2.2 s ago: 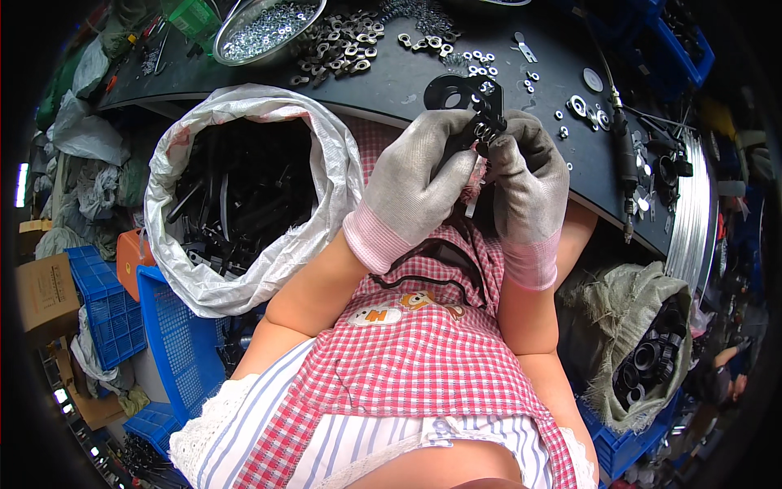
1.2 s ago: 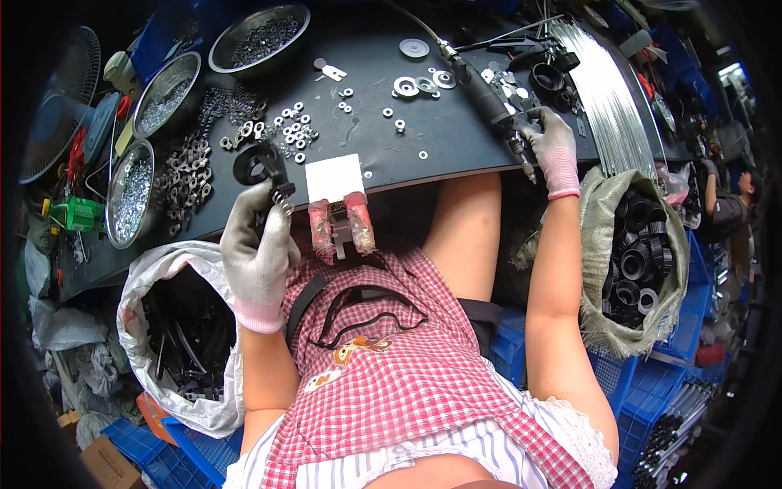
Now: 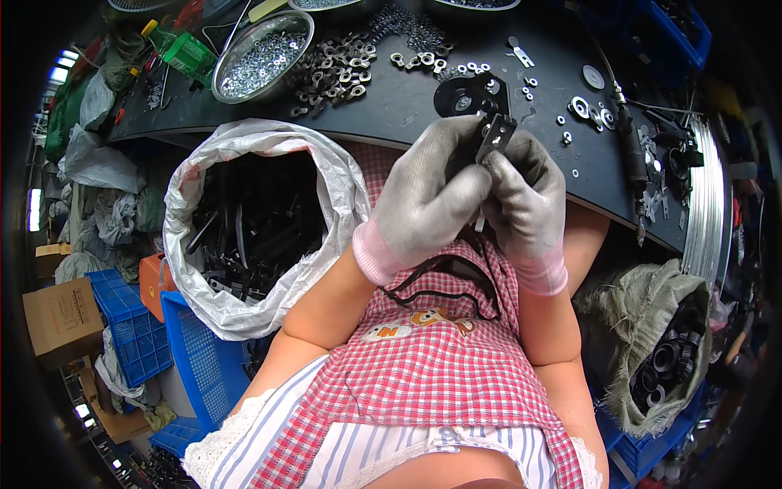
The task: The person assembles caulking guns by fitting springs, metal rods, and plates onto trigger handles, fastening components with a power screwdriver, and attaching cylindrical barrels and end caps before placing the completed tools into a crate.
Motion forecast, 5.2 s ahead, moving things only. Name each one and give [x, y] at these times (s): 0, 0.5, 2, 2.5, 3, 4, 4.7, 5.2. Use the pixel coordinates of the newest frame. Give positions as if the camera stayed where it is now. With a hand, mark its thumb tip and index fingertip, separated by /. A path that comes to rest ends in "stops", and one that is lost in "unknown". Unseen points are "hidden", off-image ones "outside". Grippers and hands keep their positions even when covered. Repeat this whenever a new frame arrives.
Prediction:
black caulking gun trigger handle: [470, 112] [377, 164] [542, 197] [543, 233] [509, 196] [490, 175] [477, 175] [426, 186]
notched metal release plate: [494, 143] [396, 187] [534, 223] hidden hidden hidden [434, 194] [376, 182]
long steel rod: hidden hidden hidden hidden hidden [764, 246] [745, 162] [734, 131]
left hand: [485, 169]/[480, 134] [398, 210]/[383, 170] [514, 230]/[556, 160] [522, 245]/[561, 178] [485, 211]/[521, 167] [465, 203]/[497, 151] [434, 236]/[467, 131] [354, 217]/[429, 139]
right hand: [490, 152]/[484, 157] [428, 58]/[449, 46] [548, 194]/[561, 174] [560, 213]/[568, 195] [710, 180]/[709, 180] unknown

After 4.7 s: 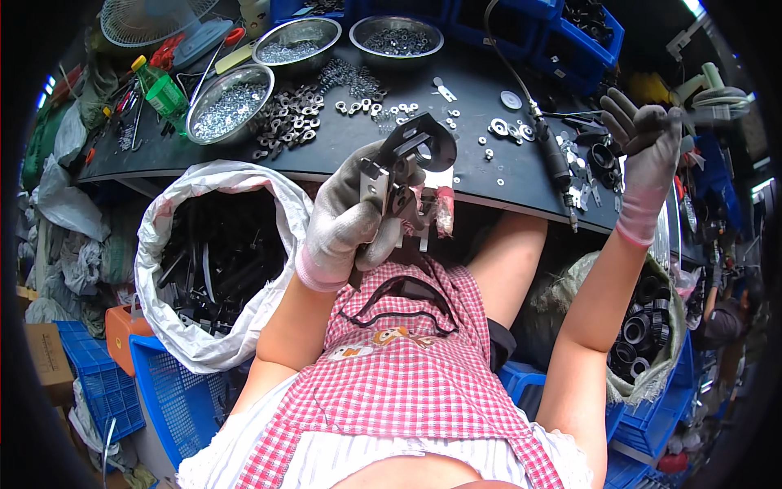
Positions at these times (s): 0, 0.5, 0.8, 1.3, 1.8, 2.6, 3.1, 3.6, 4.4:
black caulking gun trigger handle: [403, 171] [367, 185] [300, 192] [322, 206] [349, 221] [465, 245] [424, 309] [421, 251] [413, 242]
small coil spring: hidden hidden [262, 171] [282, 181] [316, 194] hidden hidden hidden hidden
notched metal release plate: [373, 189] [329, 186] [257, 188] [277, 198] [305, 205] [442, 237] [421, 238] [399, 239] hidden
small thick metal push plate: hidden [374, 159] [294, 164] [322, 176] [354, 197] [475, 243] [452, 242] [428, 241] hidden
long steel rod: [648, 116] [638, 101] [534, 192] [531, 213] [531, 224] [427, 312] stops
left hand: [374, 213]/[396, 144] [314, 208]/[367, 154] [241, 213]/[291, 152] [265, 201]/[329, 154] [284, 226]/[353, 172] [431, 246]/[474, 233] [413, 269]/[428, 253] [387, 237]/[427, 235] [374, 255]/[415, 249]
right hand: [669, 111]/[637, 103] [621, 196]/[615, 169] [587, 258]/[582, 238] [601, 238]/[595, 221] [606, 238]/[599, 219] [474, 255]/[481, 177] [285, 325]/[240, 283] [430, 264]/[436, 195] [422, 239]/[432, 174]

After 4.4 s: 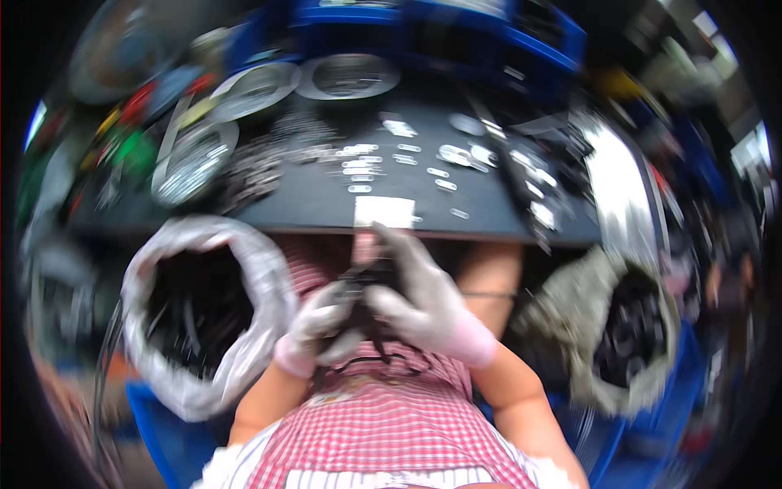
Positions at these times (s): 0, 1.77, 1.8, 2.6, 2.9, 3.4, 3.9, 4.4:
small bunch of steel rods: [103, 379] hidden hidden [700, 267] [695, 263] [696, 268] [691, 264] [685, 261]
right hand: [377, 288]/[382, 221] [718, 152]/[707, 166] [740, 165]/[728, 177] [694, 254]/[686, 258] [683, 252]/[675, 261] [681, 258]/[677, 267] [678, 257]/[669, 264] [686, 244]/[688, 249]

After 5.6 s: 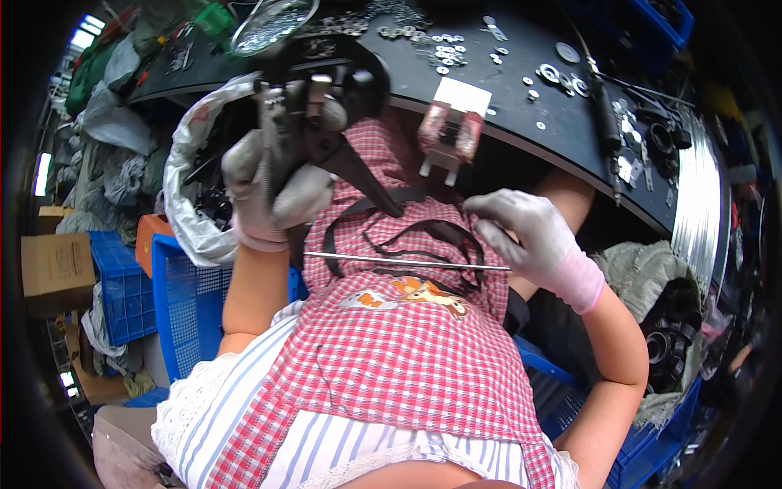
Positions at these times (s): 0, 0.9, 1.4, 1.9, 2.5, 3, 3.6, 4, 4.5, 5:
black caulking gun trigger handle: [315, 122] [396, 112] [400, 113] [406, 124] [363, 114] [227, 110] [265, 99] [299, 91] [345, 105] [354, 106]
small coil spring: hidden hidden hidden hidden hidden [198, 105] [238, 86] [274, 73] [320, 79] [331, 82]
notched metal release plate: [274, 122] [370, 114] [377, 110] [384, 120] [338, 112] [194, 118] [232, 97] [266, 82] [311, 89] [322, 91]
small thick metal push plate: [318, 94] hidden hidden hidden hidden [223, 87] [266, 75] [305, 67] [355, 83] [362, 84]
long steel rod: [409, 262] [409, 262] [409, 262] [409, 262] [409, 262] [464, 248] [540, 154] [549, 159] [554, 166] [544, 167]
left hand: [242, 138]/[323, 92] [351, 112]/[401, 88] [351, 110]/[412, 101] [352, 116]/[429, 114] [311, 119]/[391, 94] [228, 123]/[261, 85] unknown
right hand: [490, 230]/[483, 208] [408, 100]/[408, 68] [412, 105]/[418, 87] [418, 123]/[424, 99] [456, 210]/[448, 193] [480, 245]/[464, 228] [572, 178]/[571, 149] [587, 169]/[583, 146] [593, 167]/[585, 137] [589, 182]/[563, 150]

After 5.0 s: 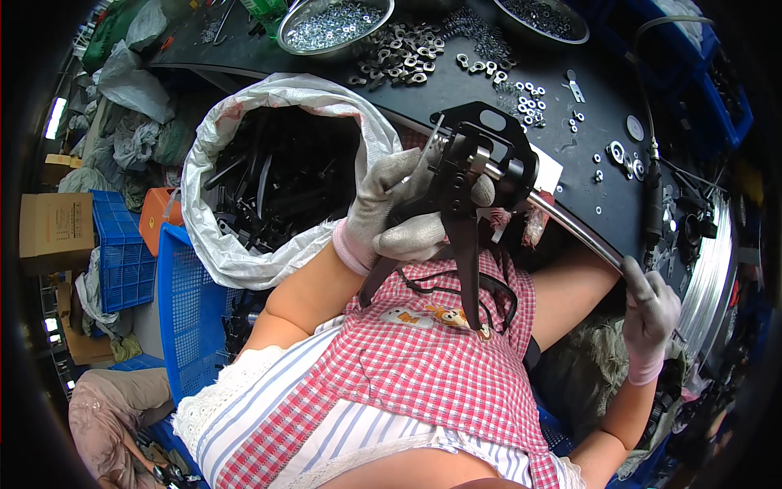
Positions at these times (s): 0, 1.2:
left hand: [409, 144]/[484, 145] [412, 160]/[487, 160]

